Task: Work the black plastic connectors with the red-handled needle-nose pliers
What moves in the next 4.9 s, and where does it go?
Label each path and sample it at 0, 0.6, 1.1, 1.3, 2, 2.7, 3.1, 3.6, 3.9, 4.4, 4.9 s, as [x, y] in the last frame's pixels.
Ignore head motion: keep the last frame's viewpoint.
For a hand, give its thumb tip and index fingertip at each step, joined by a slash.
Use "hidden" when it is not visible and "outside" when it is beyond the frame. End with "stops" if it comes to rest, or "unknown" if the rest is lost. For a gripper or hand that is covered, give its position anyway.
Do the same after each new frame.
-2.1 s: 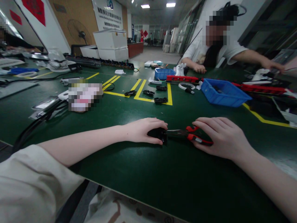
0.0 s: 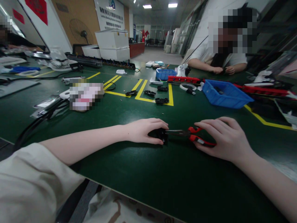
right hand: [195, 137]/[192, 124] [194, 138]/[191, 128] [194, 138]/[191, 127] [193, 140]/[191, 130] [192, 138]/[191, 127] [192, 140]/[192, 129] [192, 139]/[190, 127] [193, 139]/[190, 130] [194, 139]/[190, 131] [194, 139]/[191, 129] [195, 137]/[194, 127]

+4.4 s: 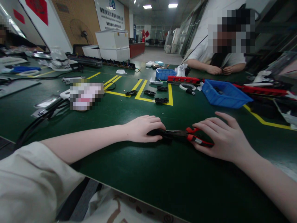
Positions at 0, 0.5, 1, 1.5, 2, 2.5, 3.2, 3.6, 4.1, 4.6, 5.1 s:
right hand: [193, 138]/[190, 128] [195, 137]/[194, 127] [194, 137]/[193, 129] [194, 136]/[193, 125] [194, 139]/[193, 130] [196, 139]/[194, 129] [199, 139]/[195, 129] [197, 140]/[194, 129] [197, 140]/[195, 130] [199, 141]/[196, 130] [196, 140]/[195, 130]

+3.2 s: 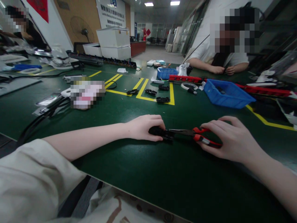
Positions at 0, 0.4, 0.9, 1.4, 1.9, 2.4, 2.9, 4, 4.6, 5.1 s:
red-handled needle-nose pliers: [196, 134] [194, 134] [193, 134] [196, 136] [193, 135] [196, 136] [194, 134] [195, 136] [200, 127] [199, 126]
right hand: [200, 138]/[197, 129] [199, 139]/[195, 128] [199, 140]/[197, 129] [201, 141]/[198, 130] [198, 140]/[197, 130] [201, 141]/[200, 129] [198, 139]/[198, 129] [200, 141]/[198, 129] [203, 132]/[203, 119] [196, 129]/[206, 122]

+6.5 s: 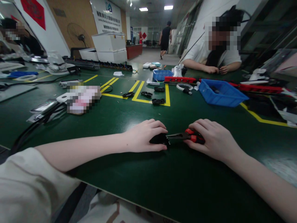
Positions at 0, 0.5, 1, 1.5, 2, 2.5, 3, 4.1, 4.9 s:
red-handled needle-nose pliers: [188, 136] [188, 135] [188, 134] [186, 136] [186, 135] [190, 134] [193, 131] [189, 133] [187, 134]
black plastic connector: [161, 140] [161, 138] [161, 137] [161, 138] [160, 139] [158, 136] stops
left hand: [166, 150]/[167, 135] [166, 147]/[168, 134] [167, 148]/[168, 135] [166, 147]/[171, 136] [164, 147]/[172, 137] [161, 144]/[170, 135] [161, 144]/[170, 128] [161, 144]/[168, 132] [161, 145]/[166, 136]
right hand: [184, 139]/[188, 130] [185, 138]/[190, 129] [184, 137]/[189, 129] [181, 141]/[186, 132] [187, 142]/[183, 123] [192, 140]/[192, 126] [193, 137]/[194, 124] [190, 138]/[192, 125] [187, 139]/[192, 126]

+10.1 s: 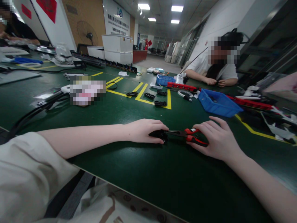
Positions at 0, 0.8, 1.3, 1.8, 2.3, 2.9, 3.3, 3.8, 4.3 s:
left hand: [161, 143]/[168, 132] [159, 143]/[164, 134] [160, 139]/[161, 132] [159, 139]/[162, 133] [160, 141]/[163, 134] [159, 141]/[167, 130] [158, 143]/[170, 131] [157, 142]/[172, 130] [158, 143]/[172, 129]
right hand: [188, 140]/[190, 130] [188, 141]/[190, 130] [190, 140]/[192, 130] [188, 140]/[190, 131] [186, 141]/[189, 131] [191, 138]/[192, 125] [193, 141]/[191, 122] [191, 142]/[187, 126] [193, 141]/[191, 129]

